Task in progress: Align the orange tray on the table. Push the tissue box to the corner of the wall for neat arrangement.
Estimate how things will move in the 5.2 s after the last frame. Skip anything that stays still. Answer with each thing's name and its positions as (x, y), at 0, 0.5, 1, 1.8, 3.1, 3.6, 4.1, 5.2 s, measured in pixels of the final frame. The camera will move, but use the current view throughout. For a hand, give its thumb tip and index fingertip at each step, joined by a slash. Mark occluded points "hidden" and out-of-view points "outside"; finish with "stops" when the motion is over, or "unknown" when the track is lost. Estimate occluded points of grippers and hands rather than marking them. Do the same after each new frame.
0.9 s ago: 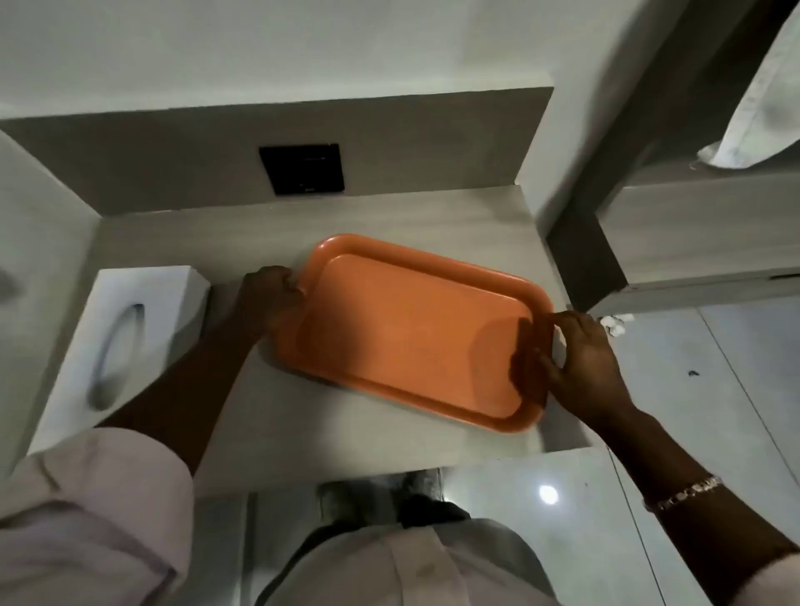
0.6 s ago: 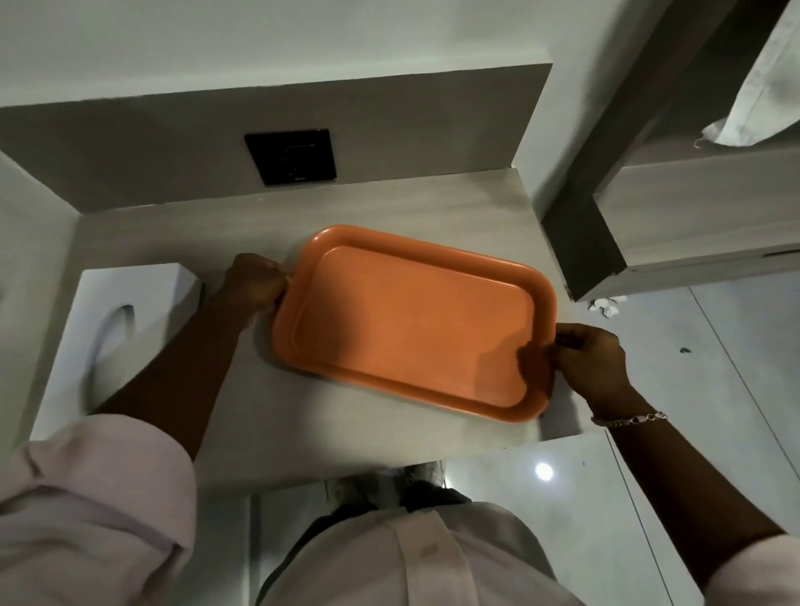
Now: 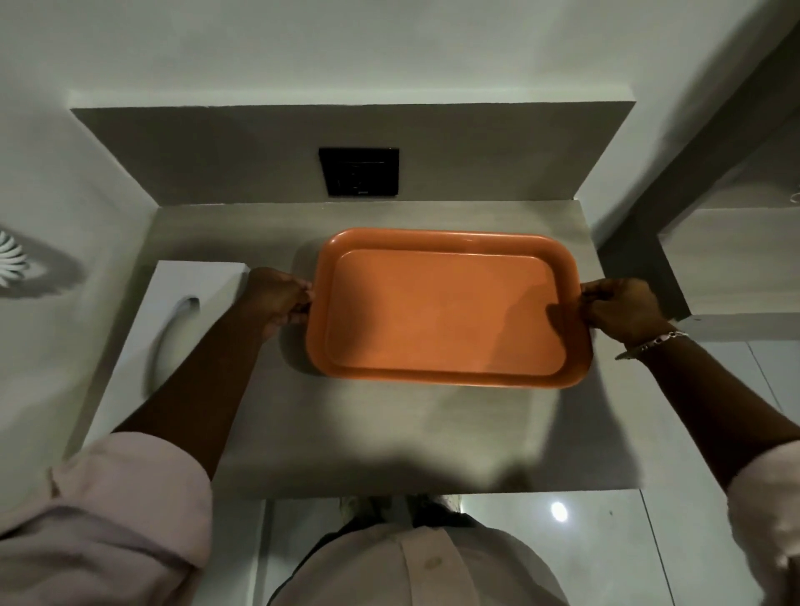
orange plastic tray: (448, 309) (434, 295) (434, 294) (430, 254) (431, 262) stops
white tissue box: (169, 344) (169, 344) (169, 344) (169, 344) (171, 352) (155, 340) (138, 326) (128, 272)
left hand: (310, 297)/(313, 291) (305, 283)/(310, 287) (422, 396)/(406, 338) (417, 352)/(401, 301) (220, 389)/(133, 349) (206, 371)/(116, 342) (190, 356)/(99, 324) (197, 355)/(153, 314)
right hand: (584, 310)/(575, 297) (559, 287)/(554, 276) (451, 380)/(469, 323) (437, 341)/(460, 296) (261, 409)/(253, 346) (260, 412)/(254, 352) (263, 413)/(255, 353) (194, 331)/(153, 277)

